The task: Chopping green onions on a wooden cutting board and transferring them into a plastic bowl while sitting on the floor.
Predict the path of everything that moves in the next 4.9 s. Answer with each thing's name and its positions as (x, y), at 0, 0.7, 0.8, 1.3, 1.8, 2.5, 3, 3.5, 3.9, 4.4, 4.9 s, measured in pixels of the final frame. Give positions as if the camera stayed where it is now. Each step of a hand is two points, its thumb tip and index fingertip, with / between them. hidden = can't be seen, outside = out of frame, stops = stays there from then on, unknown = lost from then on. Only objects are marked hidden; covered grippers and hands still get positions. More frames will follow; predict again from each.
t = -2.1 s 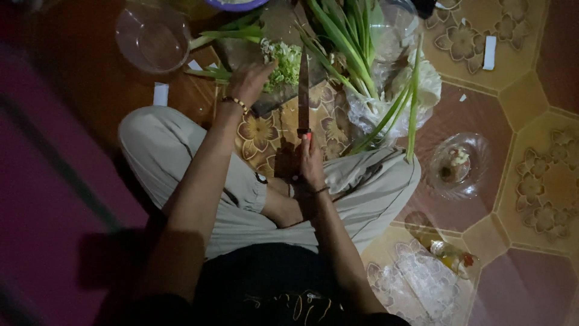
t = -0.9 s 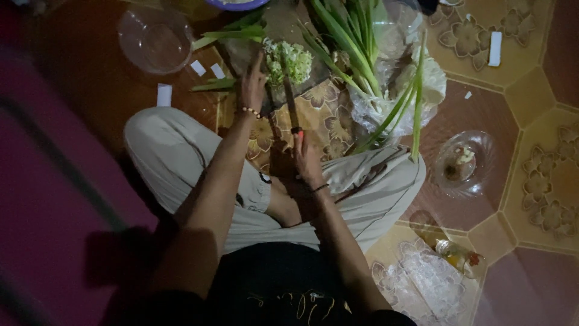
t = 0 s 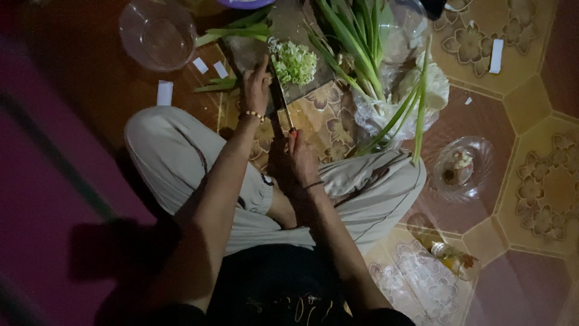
small bunch of trimmed green onion stalks: (231, 84) (228, 86) (227, 87) (228, 89) (233, 89) (234, 87) (234, 86) (232, 92) (231, 93) (233, 91) (235, 96)
left hand: (266, 81)/(267, 54) (251, 77)/(254, 61) (262, 79)/(267, 50) (261, 86)/(265, 49) (270, 66)/(272, 71) (266, 69)/(270, 49) (262, 69)/(270, 54) (260, 84)/(262, 50) (261, 89)/(261, 54) (266, 75)/(259, 46) (273, 82)/(266, 50)
right hand: (291, 137)/(296, 138) (292, 140)/(297, 140) (291, 140)/(296, 140) (287, 139)/(292, 140) (286, 131)/(291, 131) (289, 131)/(293, 131) (286, 129)/(292, 131) (286, 136)/(292, 135) (286, 127)/(291, 123) (285, 133)/(290, 130) (299, 128)/(305, 124)

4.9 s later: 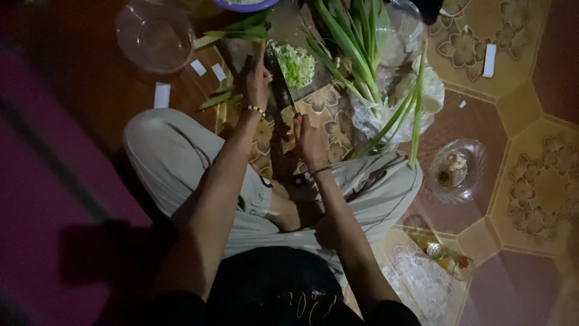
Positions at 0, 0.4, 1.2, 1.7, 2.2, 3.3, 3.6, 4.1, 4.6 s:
small bunch of trimmed green onion stalks: (233, 93) (233, 93) (236, 94) (234, 95) (231, 95) (231, 91) (235, 81) (235, 76) (235, 75)
left hand: (270, 79)/(264, 47) (264, 75)/(259, 41) (265, 80)/(261, 48) (268, 77)/(260, 45) (261, 75)/(248, 45) (263, 86)/(262, 52) (254, 68)/(259, 40) (267, 63)/(267, 33) (269, 61)/(270, 55)
right hand: (297, 125)/(303, 122) (292, 128)/(301, 131) (293, 127)/(298, 129) (289, 120)/(294, 122) (290, 132)/(299, 130) (292, 134)/(298, 135) stops

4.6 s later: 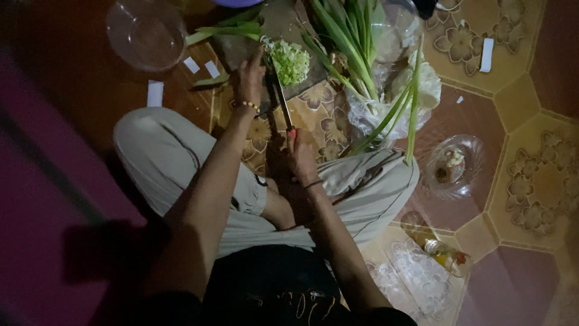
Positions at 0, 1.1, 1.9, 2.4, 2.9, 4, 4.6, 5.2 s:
knife with orange and black handle: (283, 104) (272, 98) (273, 97) (274, 100) (277, 101) (275, 102) (271, 97) (269, 97)
small bunch of trimmed green onion stalks: (226, 79) (227, 85) (226, 92) stops
left hand: (260, 64)/(261, 58) (250, 75)/(260, 43) (258, 72)/(254, 48) (255, 70)/(245, 44) (254, 78)/(242, 45) (250, 79)/(240, 46) (251, 78)/(242, 47) (251, 76)/(240, 52)
right hand: (289, 137)/(292, 139) (279, 128)/(284, 126) (280, 123)/(286, 126) (282, 131)/(287, 131) (284, 128)/(290, 130) (281, 131)/(286, 132) (280, 126)/(287, 124) (279, 124)/(286, 121)

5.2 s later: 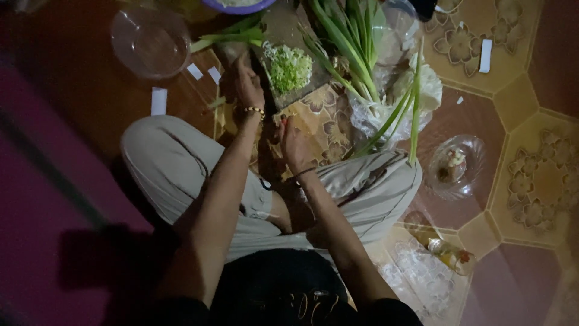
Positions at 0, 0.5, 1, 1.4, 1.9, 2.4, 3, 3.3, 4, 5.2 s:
left hand: (254, 78)/(244, 55) (255, 80)/(245, 48) (256, 80)/(243, 49) (262, 72)/(262, 51) (260, 74)/(245, 45) (257, 76)/(246, 46) (250, 73)/(248, 42) (252, 81)/(247, 47) (252, 77)/(244, 45) (248, 80)/(245, 54)

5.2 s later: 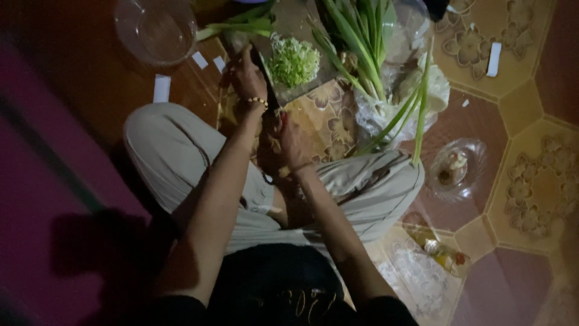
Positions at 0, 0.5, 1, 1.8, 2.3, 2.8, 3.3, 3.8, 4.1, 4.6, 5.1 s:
knife with orange and black handle: (273, 93) (287, 90) (284, 94) (281, 93) (281, 90) (281, 92) (283, 90) (282, 88) (276, 88) stops
left hand: (253, 72)/(250, 45) (261, 72)/(265, 49) (261, 63)/(266, 50) (260, 64)/(258, 41) (263, 63)/(260, 39) (258, 69)/(264, 37) (261, 65)/(256, 41) (264, 77)/(257, 43) (261, 76)/(256, 42) (260, 66)/(256, 39) (256, 68)/(254, 38)
right hand: (281, 123)/(289, 118) (293, 119)/(297, 121) (291, 125)/(295, 126) (289, 121)/(296, 122) (289, 121)/(294, 122) (289, 121)/(293, 122) (290, 119)/(297, 120) (288, 117)/(294, 118) (286, 118)/(293, 120) (284, 121)/(290, 116) (281, 116)/(287, 113)

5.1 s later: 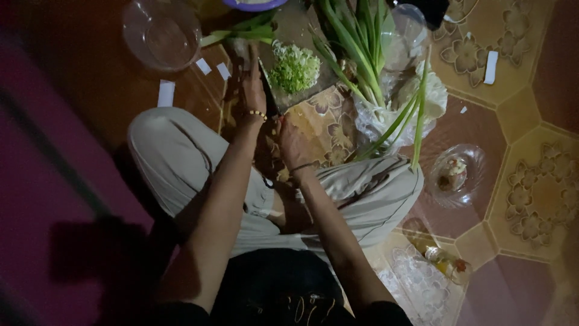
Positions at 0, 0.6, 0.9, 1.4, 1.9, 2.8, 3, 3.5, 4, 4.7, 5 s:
knife with orange and black handle: (271, 95) (277, 97) (283, 102) (273, 95) (274, 97) (270, 99) (272, 104) (271, 105) (268, 104) (268, 95) (274, 101)
left hand: (254, 76)/(253, 47) (255, 80)/(255, 50) (263, 77)/(261, 53) (259, 81)/(263, 51) (259, 81)/(254, 49) (256, 84)/(244, 51) (256, 87)/(244, 55) (254, 84)/(241, 54) (256, 84)/(248, 65) (255, 85)/(256, 83) (254, 82)/(245, 53)
right hand: (278, 124)/(285, 121) (285, 124)/(291, 124) (291, 129)/(294, 134) (282, 122)/(289, 126) (284, 125)/(288, 127) (271, 135)/(284, 117) (281, 133)/(287, 130) (277, 142)/(286, 129) (284, 134)/(289, 124) (277, 122)/(283, 120) (283, 128)/(291, 129)

